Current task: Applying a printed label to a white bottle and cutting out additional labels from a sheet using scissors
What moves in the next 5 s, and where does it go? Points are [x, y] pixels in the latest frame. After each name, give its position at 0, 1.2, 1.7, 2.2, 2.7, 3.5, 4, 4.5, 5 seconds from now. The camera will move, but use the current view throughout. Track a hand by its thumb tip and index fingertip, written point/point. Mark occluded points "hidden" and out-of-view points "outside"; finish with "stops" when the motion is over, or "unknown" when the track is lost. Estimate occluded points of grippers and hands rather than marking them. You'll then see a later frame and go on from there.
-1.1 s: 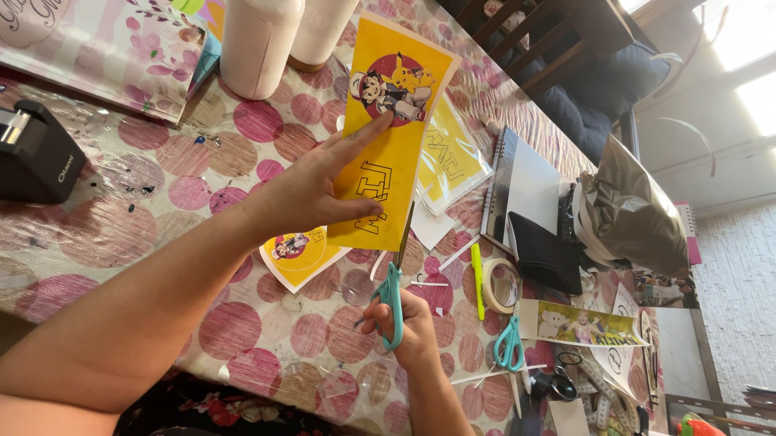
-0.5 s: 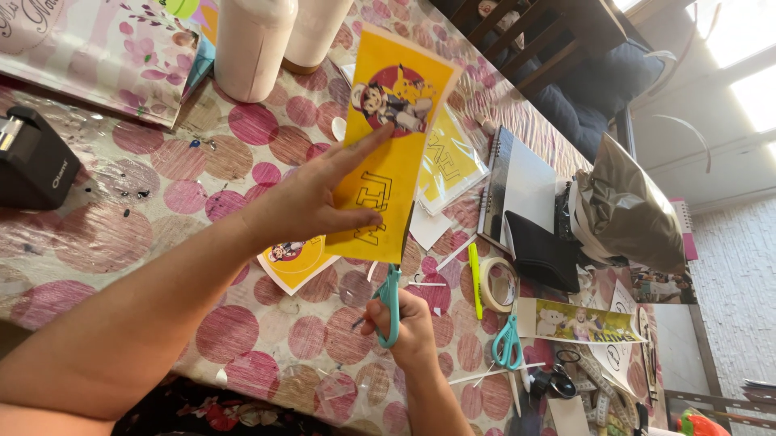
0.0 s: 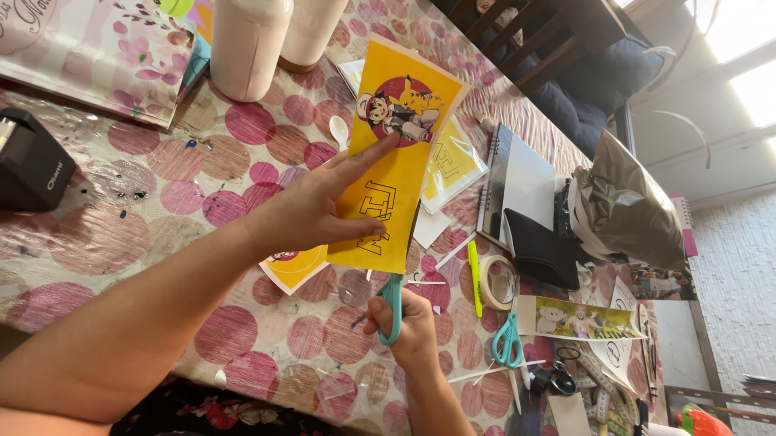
yellow printed Pokémon label: [388, 157] [404, 202] [408, 219] [414, 234] [378, 253] [385, 271] [384, 283] [369, 288] [396, 244]
teal-handled scissors: [395, 279] [410, 291] [416, 293] [420, 296] [403, 292] [413, 291] [424, 282] [470, 263] [498, 282]
left hand: [376, 231]/[394, 138] [390, 263]/[415, 177] [393, 276]/[420, 191] [398, 293]/[432, 209] [386, 244]/[410, 177] [393, 264]/[420, 200] [395, 275]/[427, 207] [382, 279]/[420, 223] [402, 305]/[399, 291]
right hand: [372, 299]/[371, 314] [382, 300]/[378, 291] [379, 299]/[381, 284] [387, 295]/[387, 277] [369, 301]/[369, 287] [377, 297]/[378, 283] [382, 292]/[383, 293] [436, 270]/[425, 268] [448, 266]/[474, 257]

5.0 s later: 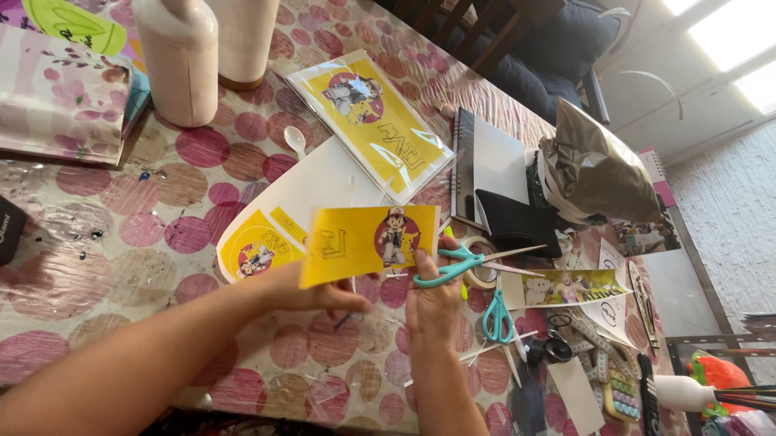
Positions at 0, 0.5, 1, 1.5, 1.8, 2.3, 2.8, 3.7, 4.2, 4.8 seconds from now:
yellow printed Pokémon label: [361, 240] [352, 227] [336, 227] [340, 229] [336, 226] [317, 212] [335, 223] [306, 205] [336, 237] [336, 238]
teal-handled scissors: [467, 260] [392, 259] [372, 286] [380, 278] [380, 263] [379, 260] [379, 260] [380, 259] [385, 259] [392, 247]
left hand: [373, 297]/[372, 285] [351, 241]/[349, 225] [343, 226]/[345, 201] [346, 234]/[351, 208] [339, 220]/[348, 212] [343, 235]/[345, 219] [356, 217]/[355, 215] [354, 219]/[352, 230] [364, 225]/[362, 237] [348, 224]/[359, 234]
right hand: [416, 252]/[442, 240] [363, 275]/[359, 273] [350, 294]/[345, 289] [362, 291]/[352, 295] [365, 291]/[353, 295] [361, 291]/[352, 296] [363, 290]/[352, 297] [359, 281]/[356, 295] [364, 277]/[358, 289] [371, 267]/[368, 280]

